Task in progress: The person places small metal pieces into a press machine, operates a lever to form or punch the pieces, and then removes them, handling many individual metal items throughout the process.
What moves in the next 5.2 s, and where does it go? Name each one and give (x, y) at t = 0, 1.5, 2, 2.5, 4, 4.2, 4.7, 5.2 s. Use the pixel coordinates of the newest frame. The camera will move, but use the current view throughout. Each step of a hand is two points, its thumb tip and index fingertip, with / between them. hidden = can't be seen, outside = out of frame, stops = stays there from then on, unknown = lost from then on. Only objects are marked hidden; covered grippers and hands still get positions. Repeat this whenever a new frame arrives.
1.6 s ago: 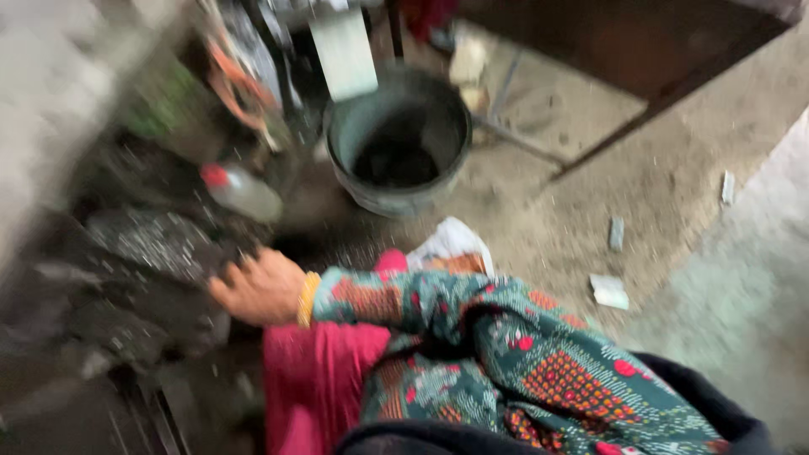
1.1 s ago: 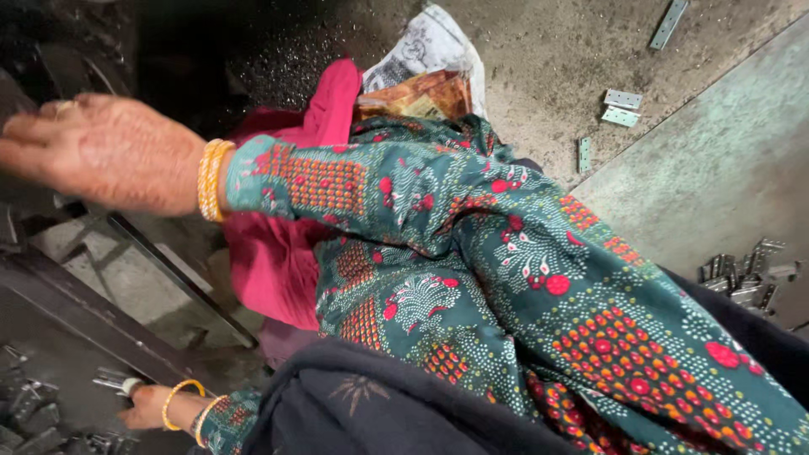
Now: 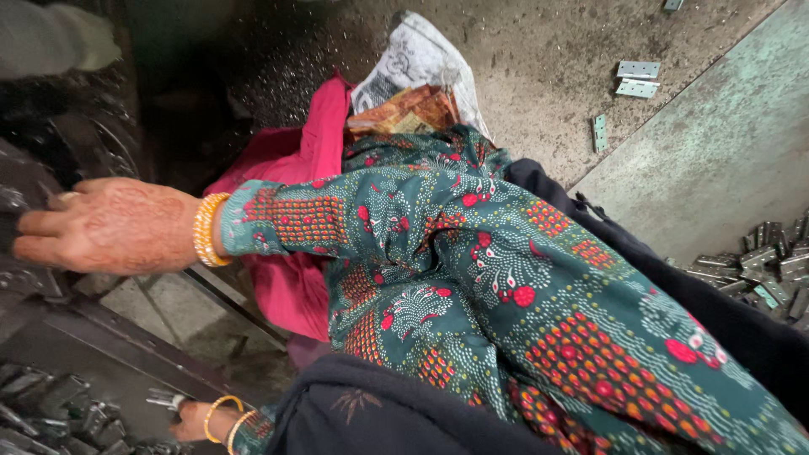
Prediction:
bent metal lever handle: hidden (156, 350) hidden hidden (189, 302) (192, 315) (177, 334) (132, 319)
small steel hinge: (163, 399) hidden hidden (266, 453) (253, 440) hidden hidden hidden
right hand: (82, 256)/(23, 247) (163, 324)/(140, 316) unknown

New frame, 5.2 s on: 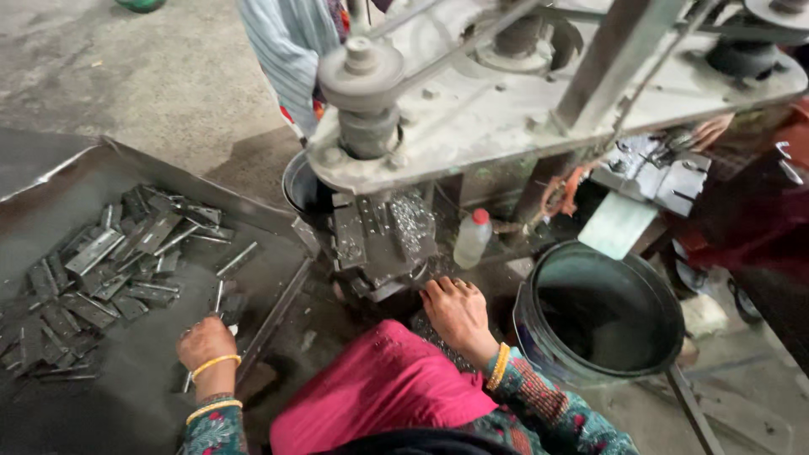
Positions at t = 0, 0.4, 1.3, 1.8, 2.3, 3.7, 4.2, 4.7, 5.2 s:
bent metal lever handle: (415, 286) (435, 317) (427, 315) (424, 318) (423, 313) (429, 323) (425, 325) (413, 303) (411, 297)
small steel hinge: hidden (253, 315) (376, 259) (383, 253) (384, 261) (375, 242) (374, 230) (380, 244) (386, 259)
left hand: (218, 328)/(216, 332) (237, 334)/(232, 326) (390, 277)/(383, 273) (387, 276)/(376, 253) (390, 287)/(380, 264) (379, 258)/(373, 242) (378, 254)/(372, 239) (393, 252)/(385, 238) (395, 276)/(380, 256)
right hand: (424, 296)/(433, 295) (447, 349)/(456, 327) (445, 333)/(449, 325) (440, 340)/(449, 328) (441, 328)/(448, 319) (437, 345)/(455, 341) (432, 341)/(450, 327) (420, 294)/(432, 290) (421, 293)/(438, 289)

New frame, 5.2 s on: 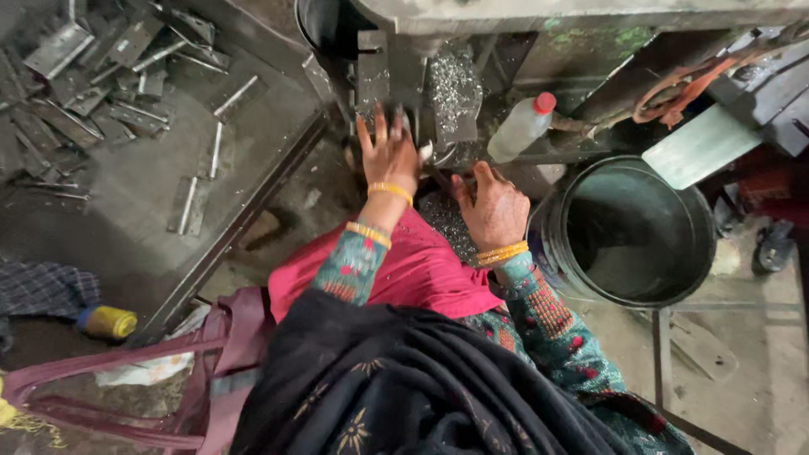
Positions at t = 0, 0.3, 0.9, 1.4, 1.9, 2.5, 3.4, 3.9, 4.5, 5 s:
bent metal lever handle: (442, 181) (445, 183) (441, 195) (443, 206) (447, 219) (435, 198) (431, 193) (431, 195) (445, 198) (446, 210)
small steel hinge: (412, 126) (414, 116) (405, 105) (411, 87) (399, 74) hidden hidden hidden hidden hidden
small steel hinge: (217, 149) (217, 149) (217, 149) (217, 149) (217, 149) (217, 149) (238, 164) (246, 162) (401, 136) (399, 117)
small steel hinge: (187, 205) (187, 205) (187, 205) (187, 205) (187, 205) (149, 240) (174, 222) stops
left hand: (421, 149)/(404, 121) (412, 133)/(403, 108) (403, 128)/(400, 105) (402, 115)/(398, 94) (403, 107)/(397, 84) (204, 199)/(175, 189) (246, 180)/(212, 164) (246, 180)/(217, 161) (411, 162)/(397, 137) (400, 135)/(394, 113)
right hand: (455, 178)/(477, 177) (456, 187)/(479, 183) (456, 220)/(471, 222) (453, 222)/(473, 234) (451, 230)/(473, 231) (440, 199)/(459, 190) (435, 199)/(455, 196) (437, 199)/(457, 196) (449, 212)/(468, 200) (447, 226)/(467, 227)

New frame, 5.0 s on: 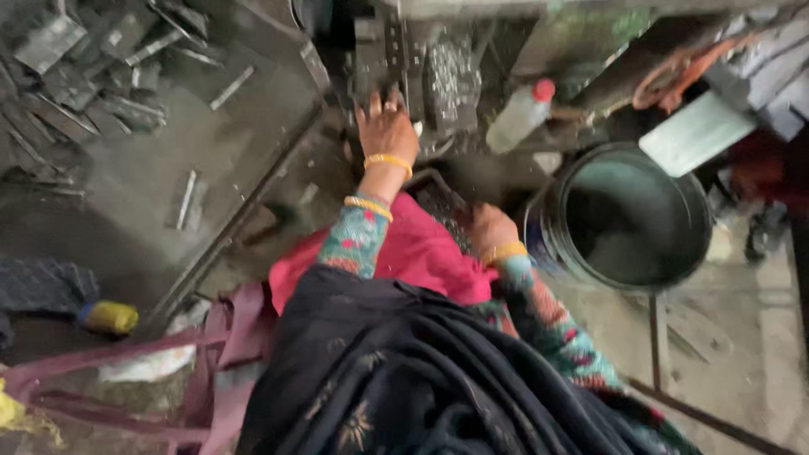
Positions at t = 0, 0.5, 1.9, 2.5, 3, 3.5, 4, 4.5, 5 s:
bent metal lever handle: (451, 195) (451, 201) (427, 220) (441, 219) (444, 216) (434, 197) (425, 190) stops
small steel hinge: (404, 101) (399, 95) (361, 110) hidden hidden (374, 164) (358, 118) (370, 129) (370, 131)
left hand: (406, 119)/(399, 97) (405, 121)/(399, 102) (367, 135)/(364, 114) (393, 131)/(393, 108) (400, 107)/(397, 86) (392, 186)/(366, 167) (382, 132)/(368, 116) (395, 155)/(375, 125) (391, 159)/(375, 130)
right hand: (453, 211)/(472, 212) (461, 223)/(475, 219) (439, 242)/(444, 235) (462, 246)/(465, 226) (452, 240)/(460, 233) (435, 212)/(446, 205) (437, 209)/(444, 199) (439, 211)/(447, 203) (441, 213)/(450, 207)

